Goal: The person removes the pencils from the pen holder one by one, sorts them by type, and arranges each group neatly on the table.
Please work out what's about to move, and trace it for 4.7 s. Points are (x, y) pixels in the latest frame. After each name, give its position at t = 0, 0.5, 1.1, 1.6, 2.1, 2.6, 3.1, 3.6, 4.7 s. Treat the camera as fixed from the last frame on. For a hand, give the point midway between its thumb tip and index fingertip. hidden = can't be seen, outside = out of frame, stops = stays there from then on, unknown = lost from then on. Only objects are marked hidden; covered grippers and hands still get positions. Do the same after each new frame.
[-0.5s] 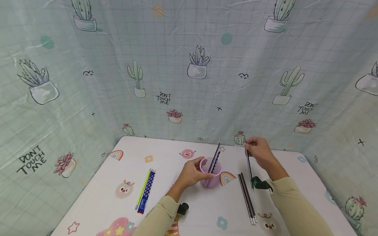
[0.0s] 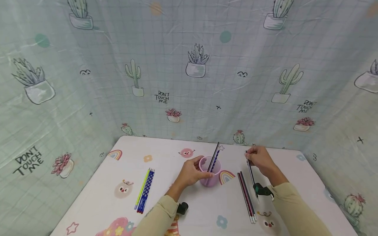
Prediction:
dark striped pencil: (252, 176) (254, 185) (253, 191) (253, 193) (252, 194) (251, 195) (249, 195) (249, 194) hidden
right hand: (245, 155) (246, 163) (246, 169) (245, 172) (244, 174) (244, 176) (243, 174) (232, 172) (210, 170)

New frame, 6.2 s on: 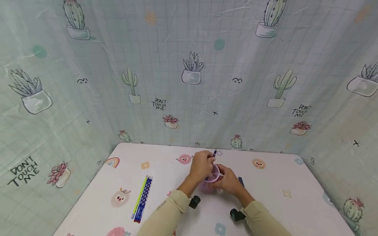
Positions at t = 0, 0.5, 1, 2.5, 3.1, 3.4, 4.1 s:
blue dotted pencil: (211, 164) (206, 159) (203, 156) (179, 170) (167, 177) (161, 182) (153, 191)
left hand: (213, 159) (208, 149) (204, 146) (181, 159) (169, 166) (163, 171) (154, 179)

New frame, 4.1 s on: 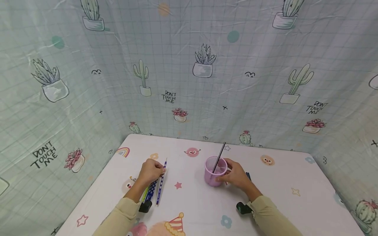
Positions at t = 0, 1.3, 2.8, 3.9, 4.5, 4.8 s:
blue dotted pencil: (162, 182) (154, 190) stops
black pencil: (219, 159) (219, 159) (219, 159) (218, 158) (226, 147) (233, 144)
left hand: (163, 171) (156, 179) (217, 168) stops
right hand: (216, 170) (216, 170) (217, 169) (222, 142) (229, 130) (236, 126)

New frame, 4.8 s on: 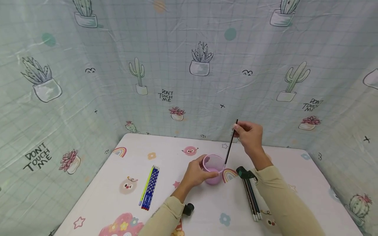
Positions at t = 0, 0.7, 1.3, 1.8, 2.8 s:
black pencil: (231, 143) (248, 152) (256, 165) (259, 176) (257, 191)
right hand: (234, 125) (247, 131) (251, 144) (252, 155) (250, 173)

